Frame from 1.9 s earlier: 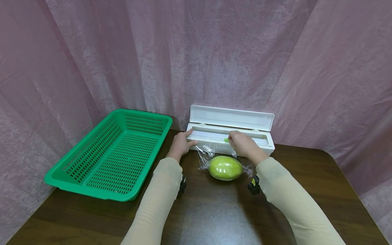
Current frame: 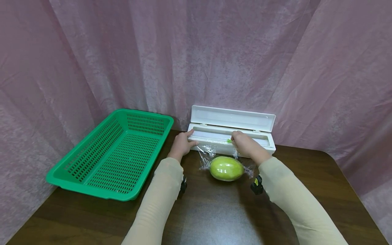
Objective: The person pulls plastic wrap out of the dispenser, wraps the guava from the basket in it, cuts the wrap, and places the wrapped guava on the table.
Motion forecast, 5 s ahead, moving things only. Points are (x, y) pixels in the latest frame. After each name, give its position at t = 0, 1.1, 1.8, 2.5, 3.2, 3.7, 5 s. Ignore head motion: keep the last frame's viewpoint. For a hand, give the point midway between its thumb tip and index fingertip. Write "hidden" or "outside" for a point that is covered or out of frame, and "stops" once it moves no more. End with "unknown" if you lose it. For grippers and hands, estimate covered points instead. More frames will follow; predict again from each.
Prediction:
small green slide cutter: (230, 141) (230, 141) (232, 142) (239, 142) (240, 142) (241, 142) (244, 143)
right hand: (230, 141) (232, 141) (233, 141) (239, 142) (238, 142) (239, 142) (242, 143)

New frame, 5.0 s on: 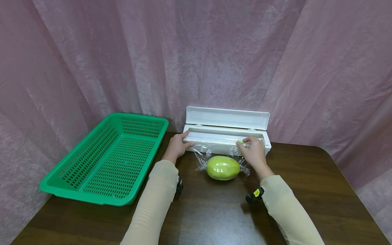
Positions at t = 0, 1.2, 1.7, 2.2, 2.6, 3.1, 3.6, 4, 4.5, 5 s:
small green slide cutter: (240, 142) (244, 142) (245, 142) (245, 142) (246, 142) (246, 142) (247, 142) (248, 142) stops
right hand: (238, 142) (242, 142) (242, 142) (243, 142) (244, 142) (244, 142) (245, 142) (246, 142) stops

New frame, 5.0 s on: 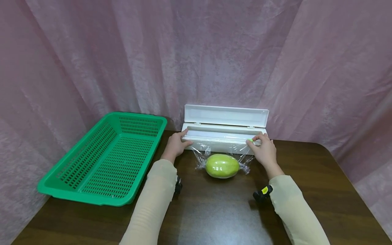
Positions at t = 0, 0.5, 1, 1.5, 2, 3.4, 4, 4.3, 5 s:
small green slide cutter: (250, 140) (252, 140) (255, 141) (256, 141) (258, 140) (261, 141) (262, 140) (266, 141) (267, 141)
right hand: (248, 141) (250, 141) (253, 141) (254, 141) (255, 141) (259, 141) (260, 141) (264, 141) (256, 148)

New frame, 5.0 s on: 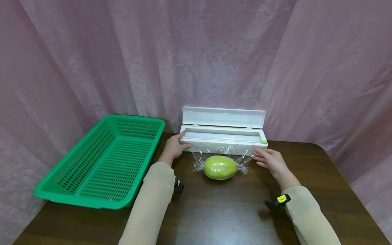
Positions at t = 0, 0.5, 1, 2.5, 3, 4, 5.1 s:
clear plastic wrap sheet: (222, 153) (223, 152) (223, 152) (225, 162) (225, 166) (226, 163) (230, 162)
left hand: (187, 136) (186, 136) (189, 144) (189, 158) (190, 163) (200, 158) (225, 167)
right hand: (253, 148) (253, 143) (257, 147) (261, 172) (260, 177) (259, 167) (249, 166)

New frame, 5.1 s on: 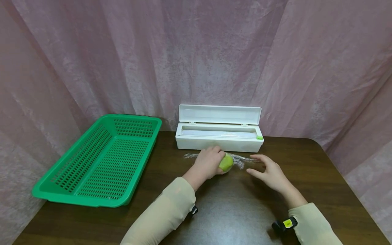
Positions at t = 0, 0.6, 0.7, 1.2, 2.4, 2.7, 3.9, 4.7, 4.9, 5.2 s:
right hand: (246, 162) (243, 158) (242, 154) (235, 153) (230, 162) (229, 163) (229, 157) stops

